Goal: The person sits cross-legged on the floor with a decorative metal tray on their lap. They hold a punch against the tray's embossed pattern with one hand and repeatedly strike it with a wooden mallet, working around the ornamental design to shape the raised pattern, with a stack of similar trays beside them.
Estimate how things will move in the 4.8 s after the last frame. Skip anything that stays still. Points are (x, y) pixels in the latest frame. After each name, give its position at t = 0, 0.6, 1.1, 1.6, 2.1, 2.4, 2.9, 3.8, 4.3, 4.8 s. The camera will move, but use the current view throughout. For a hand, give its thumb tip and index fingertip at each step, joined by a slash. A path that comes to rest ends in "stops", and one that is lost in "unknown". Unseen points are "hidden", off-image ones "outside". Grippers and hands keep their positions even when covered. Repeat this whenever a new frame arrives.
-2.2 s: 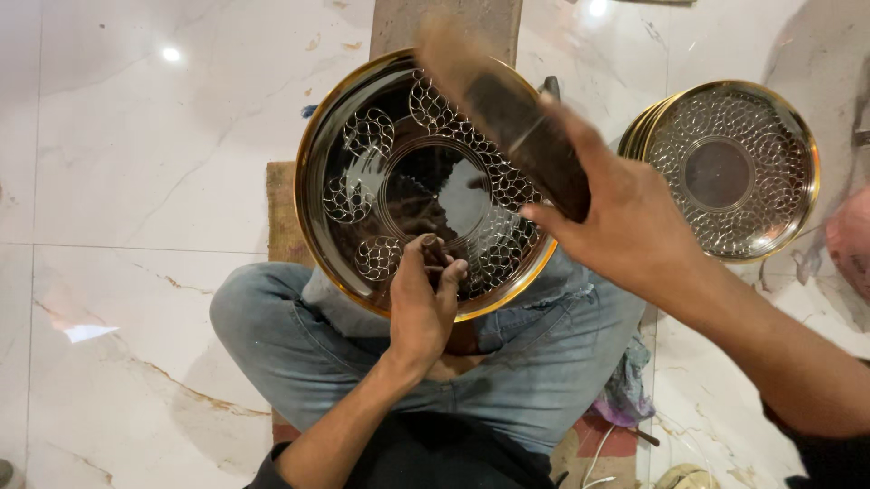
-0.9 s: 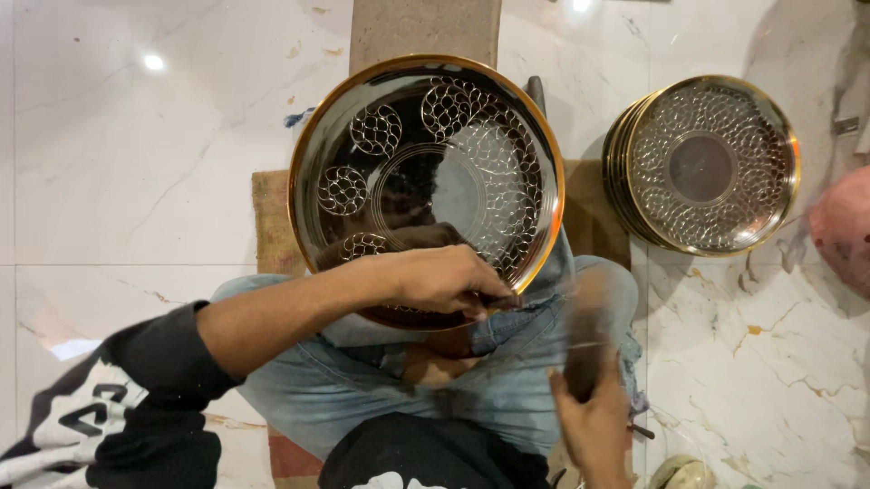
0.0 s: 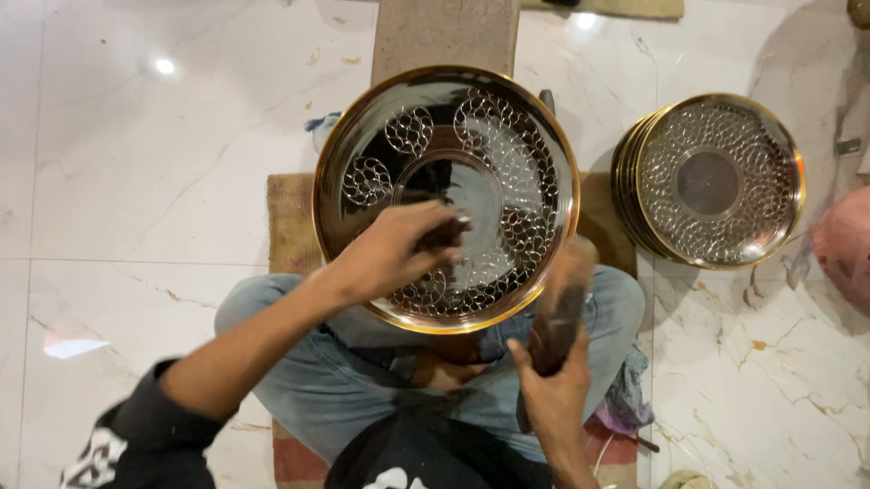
long wooden mallet: (556, 326) (636, 352) (591, 377) (634, 338) (624, 298) (556, 204) (623, 223) (568, 356) (630, 369) (595, 348)
small metal punch: (453, 228) (532, 285) (533, 303) (518, 278) (446, 224) (441, 249) (455, 252) (514, 296) (515, 292) (514, 286)
left hand: (456, 259)/(460, 226) (511, 315)/(548, 285) (509, 319)/(550, 306) (509, 301)/(536, 273) (476, 245)/(459, 205) (464, 260)/(442, 236) (474, 261)/(463, 246) (488, 316)/(524, 300) (493, 309)/(530, 295) (497, 305)/(529, 283)
right hand: (513, 344)/(571, 309) (573, 357)/(612, 347) (565, 390)/(628, 358) (586, 366)/(619, 327) (587, 331)/(643, 263) (579, 257)/(571, 165) (593, 244)/(526, 161) (561, 374)/(603, 342) (578, 363)/(641, 344) (563, 366)/(606, 325)

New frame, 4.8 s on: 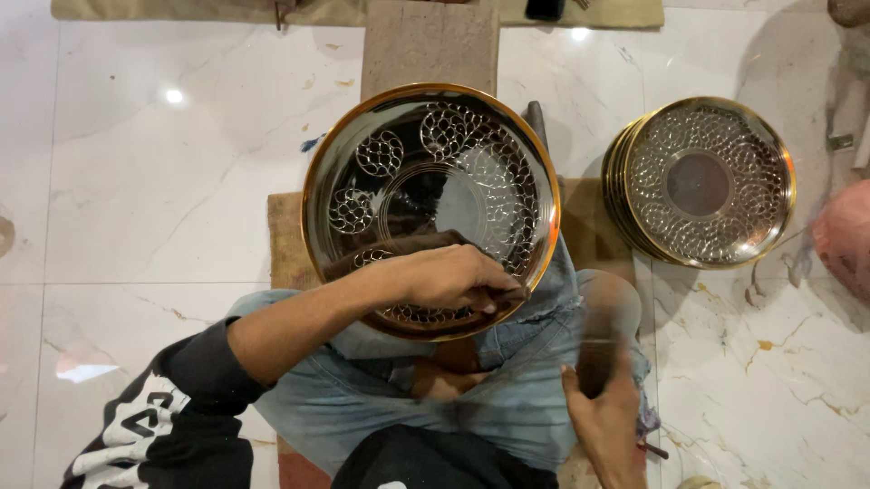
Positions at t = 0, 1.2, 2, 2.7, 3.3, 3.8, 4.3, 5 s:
long wooden mallet: (597, 353) (496, 150) (588, 289) (601, 362) (576, 305) (569, 270) (501, 133) (600, 269)
small metal punch: (510, 293) (423, 259) (488, 264) (506, 294) (486, 268) (419, 231) (410, 258) (458, 247)
left hand: (493, 312)/(524, 290) (445, 268)/(422, 247) (483, 290)/(506, 260) (487, 313)/(520, 294) (480, 292)/(499, 266) (436, 245)/(426, 221) (436, 259)/(417, 251) (449, 268)/(479, 239)
right hand: (565, 373)/(606, 330) (526, 232)/(495, 130) (586, 319)/(606, 254) (560, 376)/(611, 348) (575, 328)/(614, 263) (579, 311)/(582, 231) (500, 215)/(512, 102) (582, 271)/(572, 192)

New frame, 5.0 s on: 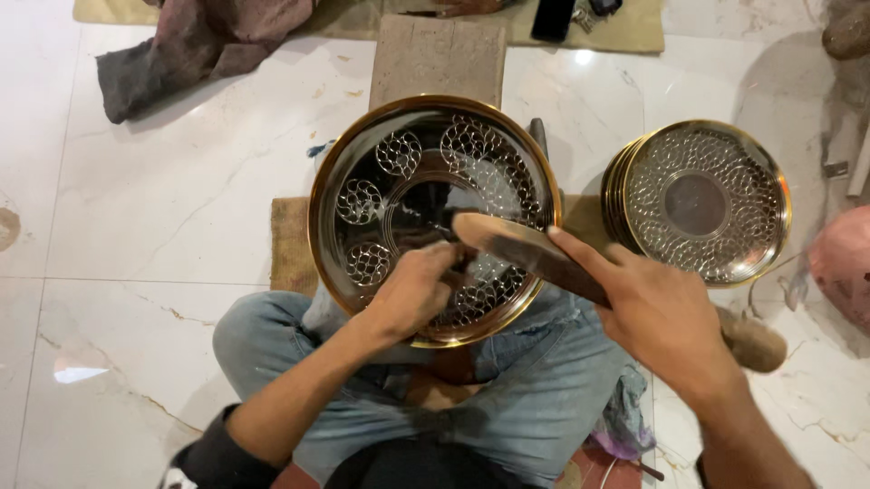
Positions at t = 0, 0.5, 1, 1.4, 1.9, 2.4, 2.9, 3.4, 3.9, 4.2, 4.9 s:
long wooden mallet: (598, 283) (572, 361) (574, 349) (590, 282) (554, 238) (467, 164) (613, 242) (592, 291) (577, 352) (569, 338) (578, 269)
small metal punch: (458, 257) (492, 268) (501, 293) (480, 261) (402, 252) (404, 262) (438, 248) (484, 261) (496, 278) (500, 280) (453, 246)
left hand: (449, 277)/(479, 250) (478, 293)/(504, 267) (476, 308)/(514, 291) (472, 284)/(491, 250) (432, 255)/(415, 243) (427, 261)/(411, 254) (449, 258)/(443, 236) (477, 283)/(497, 253) (474, 298)/(507, 277) (478, 298)/(515, 274) (450, 262)/(461, 244)
right hand: (581, 284)/(572, 206) (544, 384)/(596, 334) (550, 364)/(597, 337) (578, 320)/(618, 256) (565, 283)/(564, 203) (490, 223)/(456, 118) (580, 242)/(533, 177) (569, 330)/(587, 265) (545, 375)/(610, 335) (546, 356)/(600, 322) (578, 275)/(559, 201)

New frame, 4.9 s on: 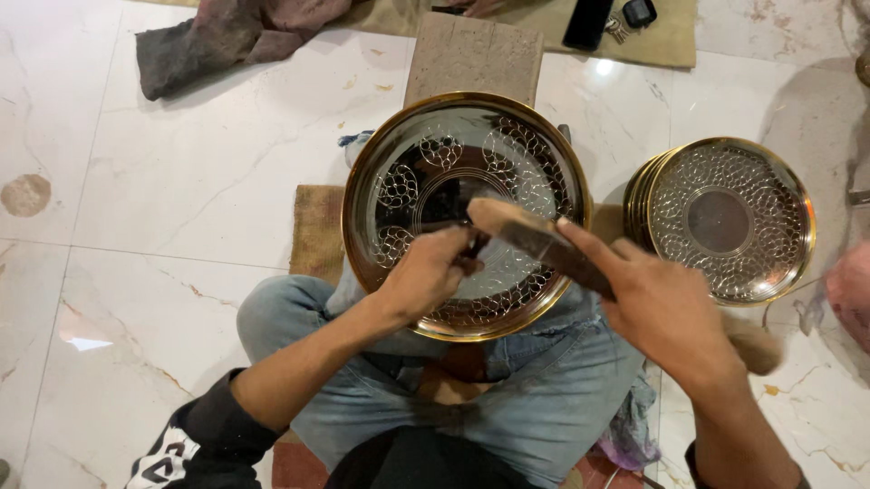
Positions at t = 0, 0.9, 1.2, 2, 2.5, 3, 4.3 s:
long wooden mallet: (598, 276) (512, 154) (516, 215) (586, 279) (654, 341) (602, 272) (522, 191)
small metal punch: (473, 244) (423, 249) (426, 245) (497, 248) (510, 264) (480, 239) (435, 232)
left hand: (469, 260)/(481, 243) (449, 253)/(431, 244) (448, 251)/(435, 244) (489, 270)/(510, 243) (483, 280)/(525, 260) (484, 258)/(496, 230) (455, 245)/(440, 220)
right hand: (598, 282)/(585, 206) (521, 220)/(536, 109) (557, 231)/(475, 163) (581, 317)/(600, 247) (597, 333)/(661, 317) (594, 277)/(608, 211) (573, 237)/(519, 172)

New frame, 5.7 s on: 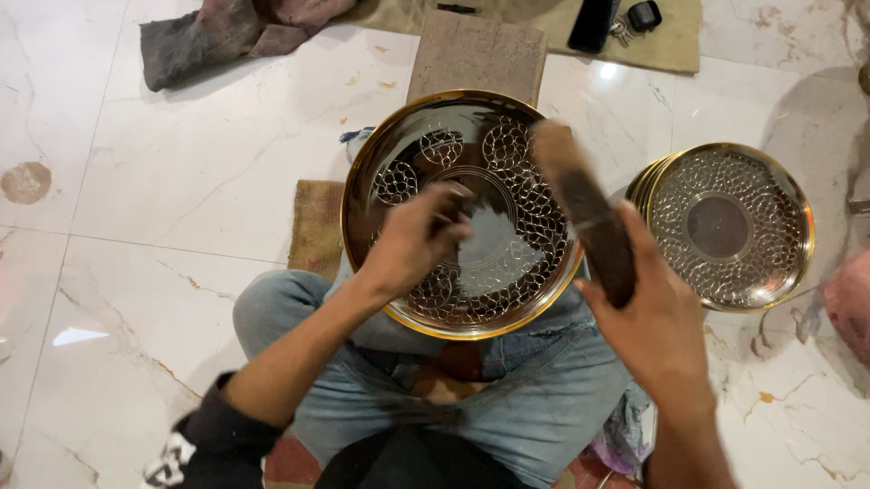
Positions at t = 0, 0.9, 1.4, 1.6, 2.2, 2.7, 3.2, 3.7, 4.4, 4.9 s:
long wooden mallet: (595, 234) (603, 289) (611, 253) (532, 143) (613, 251) (568, 347) (581, 362) (579, 368) (596, 307) (622, 226)
small metal punch: (449, 213) (508, 247) (436, 241) (430, 245) (483, 235) (518, 280) (314, 228) (364, 302) (363, 292) (401, 315)
left hand: (466, 230)/(465, 195) (498, 269)/(524, 240) (459, 248)/(439, 232) (454, 246)/(433, 232) (490, 258)/(489, 231) (488, 292)/(513, 284) (331, 230)/(333, 224) (387, 300)/(376, 295) (384, 291)/(372, 283) (425, 317)/(411, 318)
right hand: (583, 284)/(632, 211) (592, 325)/(645, 264) (612, 264)/(575, 194) (548, 221)/(570, 121) (611, 271)/(605, 193) (564, 380)/(610, 351) (547, 384)/(587, 357) (549, 374)/(587, 347) (549, 326)/(593, 301) (573, 258)/(614, 218)

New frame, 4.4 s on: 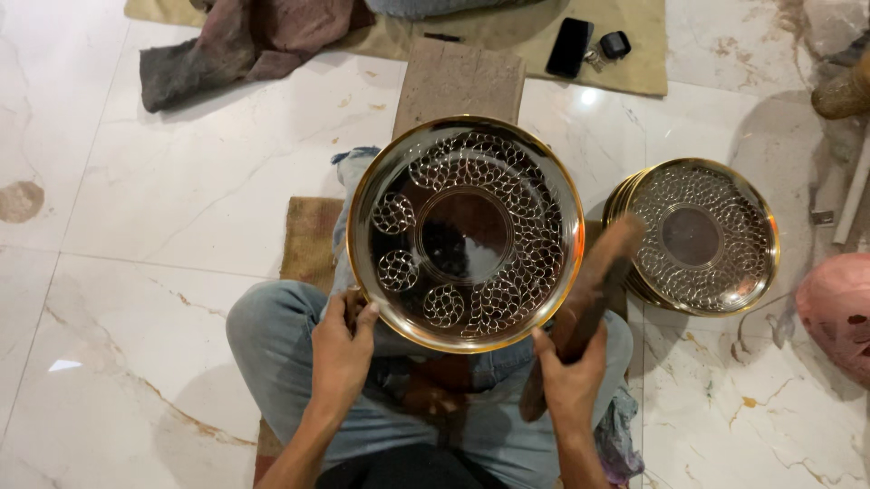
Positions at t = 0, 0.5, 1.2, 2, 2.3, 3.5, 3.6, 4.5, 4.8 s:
long wooden mallet: (580, 315) (602, 236) (606, 321) (577, 237) (583, 257) (593, 350) (561, 352) (597, 293) (593, 336)
small metal punch: (355, 304) (392, 327) (450, 252) (466, 260) (476, 267) (493, 300) (490, 301) (406, 244) (503, 249)
left hand: (375, 302)/(363, 296) (416, 328)/(402, 330) (465, 278)/(459, 241) (461, 280)/(477, 249) (462, 285)/(486, 259) (472, 322)/(498, 300) (468, 323)/(495, 307) (437, 265)/(426, 233) (501, 271)/(517, 229)
right hand: (536, 335)/(577, 309) (557, 267)/(594, 229) (565, 346)/(612, 309) (582, 294)/(581, 223) (578, 308)/(593, 232) (549, 380)/(585, 336) (542, 381)/(581, 343) (553, 314)/(601, 285) (555, 358)/(603, 324)

